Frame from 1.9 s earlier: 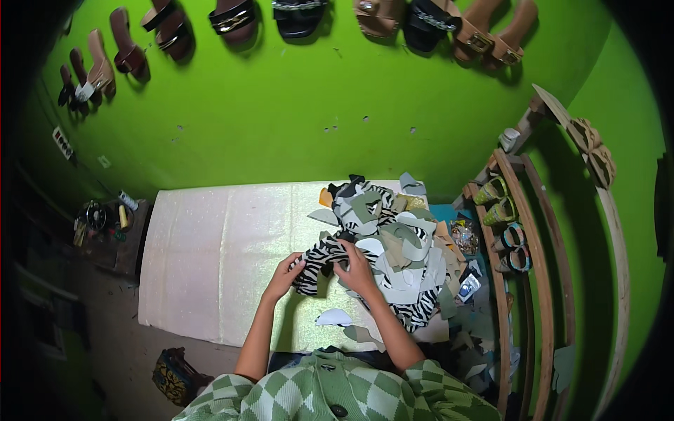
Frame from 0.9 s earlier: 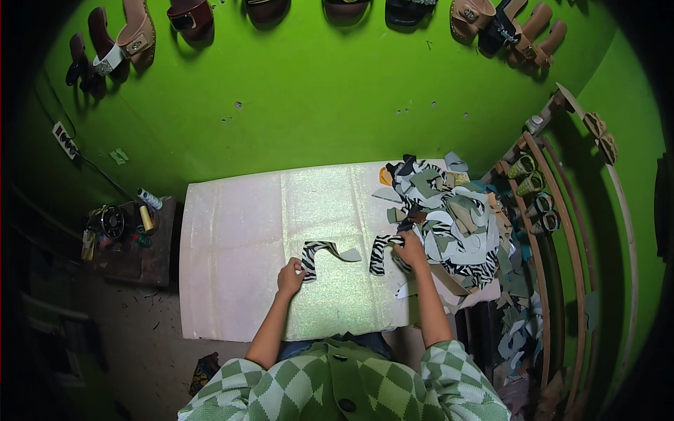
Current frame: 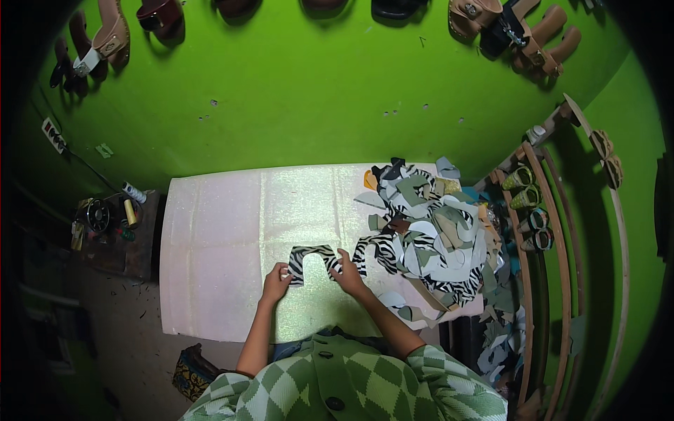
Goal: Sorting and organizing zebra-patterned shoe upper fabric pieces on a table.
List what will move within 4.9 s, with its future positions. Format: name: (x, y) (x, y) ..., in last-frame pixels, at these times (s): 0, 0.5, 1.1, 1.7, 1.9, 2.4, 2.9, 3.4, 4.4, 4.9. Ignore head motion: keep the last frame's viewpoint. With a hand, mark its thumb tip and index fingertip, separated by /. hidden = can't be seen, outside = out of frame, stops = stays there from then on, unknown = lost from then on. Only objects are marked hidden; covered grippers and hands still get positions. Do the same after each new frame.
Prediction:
U-shaped zebra fabric piece: (312, 252) (311, 259) (313, 261) (323, 273) stops
half-moon zebra fabric piece: (392, 300) (392, 300) (392, 300) (381, 300) (375, 296) (368, 287) (355, 246) (372, 211) (322, 259) (320, 267)
left hand: (292, 277)/(287, 267) (299, 289)/(299, 262) (294, 286)/(299, 264) (313, 297)/(316, 278) (322, 303)/(327, 287) (311, 303)/(317, 290) (310, 303)/(314, 292) (317, 282)/(317, 271) (306, 261)/(305, 258) (306, 270)/(304, 268)
right hand: (331, 270)/(339, 250) (333, 284)/(335, 270) (335, 285)/(330, 273) (383, 308)/(385, 291) (379, 301)/(381, 289) (373, 285)/(374, 281) (357, 242)/(360, 238) (375, 208)/(376, 205) (345, 262)/(345, 249) (331, 272)/(333, 271)

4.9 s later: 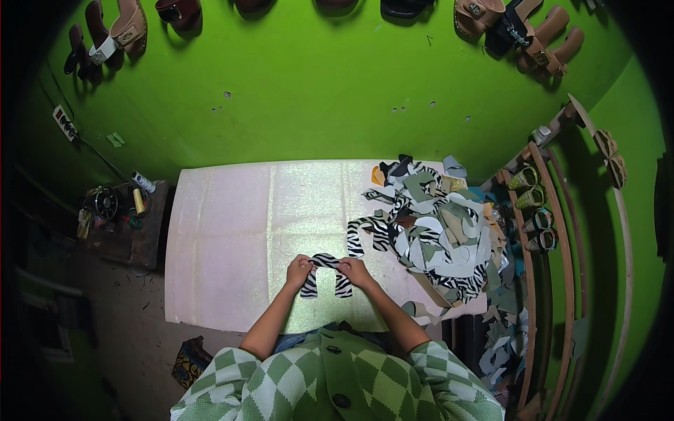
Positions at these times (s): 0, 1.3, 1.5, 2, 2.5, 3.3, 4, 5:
left hand: (312, 263)/(310, 261) (309, 259)/(307, 257) (310, 259)/(307, 257) (310, 258)/(308, 256) (313, 273)/(316, 259) (325, 280)/(316, 260) (324, 278)/(317, 258) (314, 264)/(305, 255)
right hand: (336, 265)/(339, 265) (338, 261)/(345, 260) (338, 260)/(345, 259) (338, 260)/(345, 258) (337, 271)/(328, 257) (359, 269)/(348, 257) (351, 268)/(340, 256) (336, 264)/(347, 256)

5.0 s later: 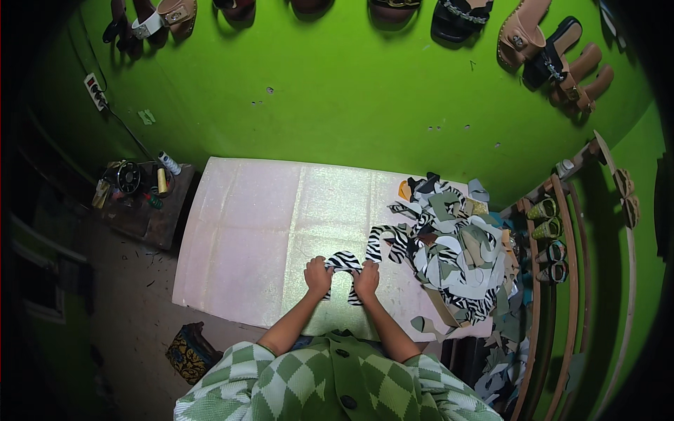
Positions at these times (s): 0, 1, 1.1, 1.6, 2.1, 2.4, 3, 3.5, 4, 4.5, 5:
U-shaped zebra fabric piece: (342, 269) (293, 264) (294, 263) (284, 262) stops
U-shaped zebra fabric piece: (389, 230) (389, 230) (389, 230) (386, 232) (376, 241) (352, 243) (352, 265) stops
half-moon zebra fabric piece: (342, 259) (291, 254) (292, 253) (285, 252) (276, 253) stops
left hand: (331, 269)/(323, 259) (276, 261)/(273, 259) (275, 259)/(275, 257) (318, 266)/(308, 247) (302, 269)/(295, 253) (330, 249)/(332, 242) (336, 281)/(337, 265) (336, 287)/(336, 268) (345, 266)/(344, 246) (384, 232)/(391, 226) (388, 211)/(389, 207)
right hand: (352, 271)/(364, 265) (308, 262)/(312, 259) (310, 262)/(315, 258) (392, 249)/(405, 238) (379, 250)/(385, 240) (368, 259)/(370, 245) (367, 283)/(368, 271) (360, 292)/(363, 273) (391, 267)/(393, 249) (415, 245)/(421, 226) (429, 208)/(437, 194)

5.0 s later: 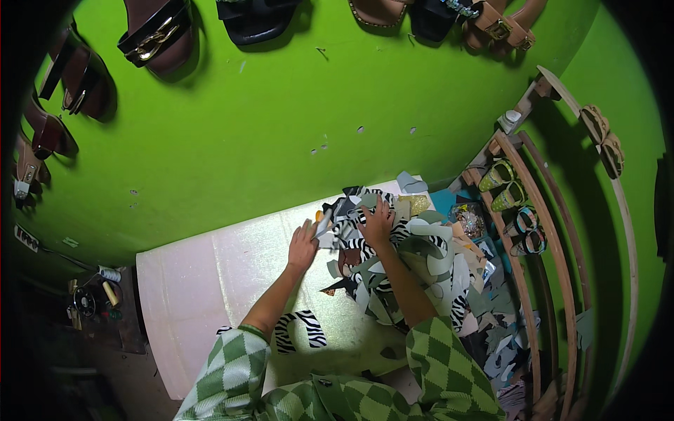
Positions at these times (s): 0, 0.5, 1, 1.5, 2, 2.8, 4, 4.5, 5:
half-moon zebra fabric piece: (327, 226) (323, 241) (297, 298) (293, 301) stops
left hand: (316, 245)/(315, 240) (311, 250)/(312, 247) (284, 296)/(278, 284) (281, 306)/(279, 303) (283, 306)/(279, 303) (282, 309)/(280, 306) (291, 328)/(289, 313) (292, 327)/(288, 312) (297, 325)/(291, 310)
right hand: (360, 225)/(364, 207) (364, 226)/(367, 216) (309, 296)/(306, 291) (307, 301)/(309, 294) (311, 299)/(315, 296) (310, 303)/(317, 300) (305, 320)/(297, 308) (317, 318)/(309, 308) (321, 315)/(314, 303)

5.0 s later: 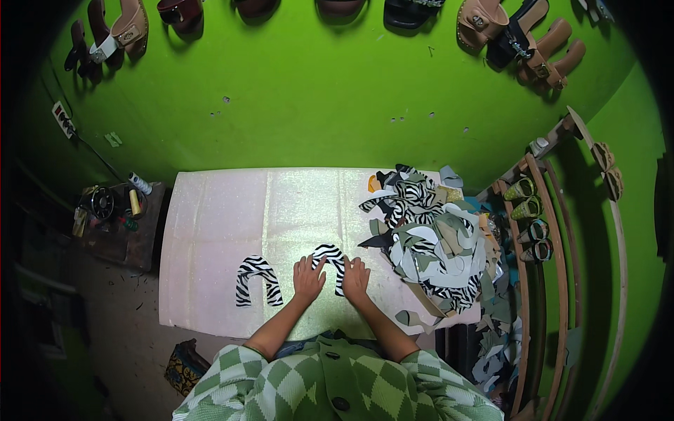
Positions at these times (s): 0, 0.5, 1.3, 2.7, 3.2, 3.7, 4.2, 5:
U-shaped zebra fabric piece: (327, 262) (327, 262) (329, 261) (281, 278) (263, 272) stops
half-moon zebra fabric piece: (327, 253) (327, 253) (328, 252) (280, 268) (261, 262) stops
left hand: (324, 273)/(323, 257) (314, 269)/(313, 255) (314, 276)/(307, 260) (266, 274)/(265, 273) (249, 270)/(246, 269) (248, 270)/(245, 267) (255, 285)/(252, 270) (262, 283)/(253, 267)
right hand: (347, 270)/(344, 257) (347, 272)/(342, 259) (345, 272)/(354, 257) (298, 272)/(299, 277) (279, 266)/(284, 267) (280, 265)/(285, 264) (278, 281)/(272, 267) (271, 279)/(267, 265)

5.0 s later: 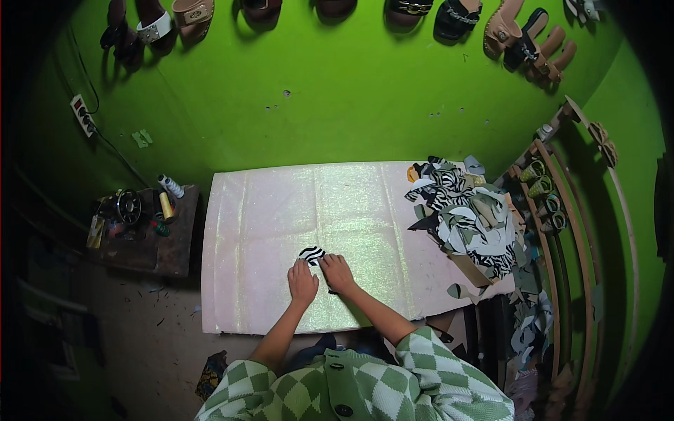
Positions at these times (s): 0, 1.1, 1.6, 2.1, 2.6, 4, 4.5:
U-shaped zebra fabric piece: hidden (437, 205) (436, 201) (444, 198) (431, 205) (387, 251) (387, 251)
left hand: (315, 276)/(306, 261) (340, 278)/(337, 261) (386, 258)/(386, 246) (384, 251)/(378, 243) (407, 227)/(407, 225) (370, 263)/(370, 249) (371, 261)/(370, 249)
right hand: (326, 270)/(321, 257) (391, 274)/(389, 261) (433, 220)/(436, 209) (436, 222)/(437, 209) (451, 234)/(447, 226) (421, 201)/(420, 195) (428, 197)/(430, 199)

